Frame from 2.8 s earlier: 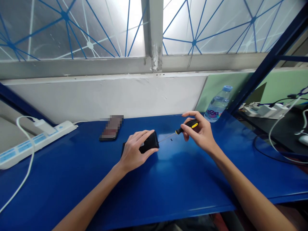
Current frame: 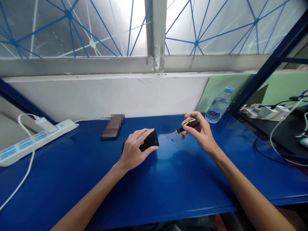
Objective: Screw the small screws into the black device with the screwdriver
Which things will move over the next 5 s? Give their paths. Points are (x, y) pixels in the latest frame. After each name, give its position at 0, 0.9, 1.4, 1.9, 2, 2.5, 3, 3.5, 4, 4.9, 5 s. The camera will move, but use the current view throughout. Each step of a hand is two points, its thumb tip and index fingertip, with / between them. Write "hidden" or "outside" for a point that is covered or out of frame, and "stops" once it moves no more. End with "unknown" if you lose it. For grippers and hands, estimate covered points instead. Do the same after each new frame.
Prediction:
small black screw: (172, 140) (172, 140) (172, 140) (172, 140) (172, 139) (171, 135) (171, 134) (171, 134) (172, 134) (161, 143) (159, 145)
left hand: (156, 146)/(154, 131) (156, 146)/(155, 132) (156, 147)/(155, 134) (158, 152)/(158, 139) (158, 152)/(159, 139) (153, 153)/(159, 138) (147, 152)/(152, 140) (148, 139)/(143, 129) (128, 148)/(153, 140) (159, 149)/(160, 140) (160, 150)/(162, 146)
right hand: (182, 126)/(186, 119) (179, 126)/(186, 121) (180, 124)/(185, 118) (185, 125)/(187, 120) (184, 125)/(187, 120) (186, 123)/(189, 119) (186, 123)/(189, 119) (186, 123)/(189, 119) (186, 123)/(188, 120) (179, 124)/(184, 121) (176, 126)/(182, 123)

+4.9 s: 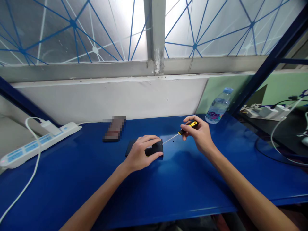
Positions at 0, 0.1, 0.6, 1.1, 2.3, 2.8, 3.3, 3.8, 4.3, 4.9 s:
small black screw: (163, 144) (160, 146) (159, 146) (160, 145) (163, 135) (164, 134) (163, 134) (164, 136) hidden hidden
left hand: (161, 151)/(161, 141) (162, 151)/(163, 147) (159, 148)/(160, 151) (159, 147)/(162, 146) (161, 153)/(159, 131) (161, 152)/(159, 131) (160, 152)/(160, 131) (161, 153)/(161, 133) stops
right hand: (180, 125)/(185, 122) (177, 127)/(182, 124) (176, 128)/(182, 124) (178, 126)/(183, 123) (183, 122)/(190, 119) (185, 121)/(190, 117) (185, 122)/(189, 116) (185, 121)/(190, 118) (182, 124)/(190, 116) (186, 122)/(191, 116)

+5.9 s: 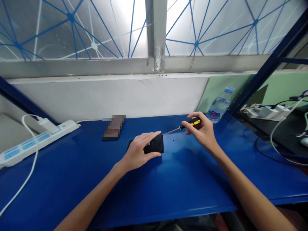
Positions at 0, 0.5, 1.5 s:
black and yellow screwdriver: (183, 126) (182, 125) (190, 127)
right hand: (182, 122)/(188, 118) (181, 123)/(186, 117) (188, 122)/(195, 121)

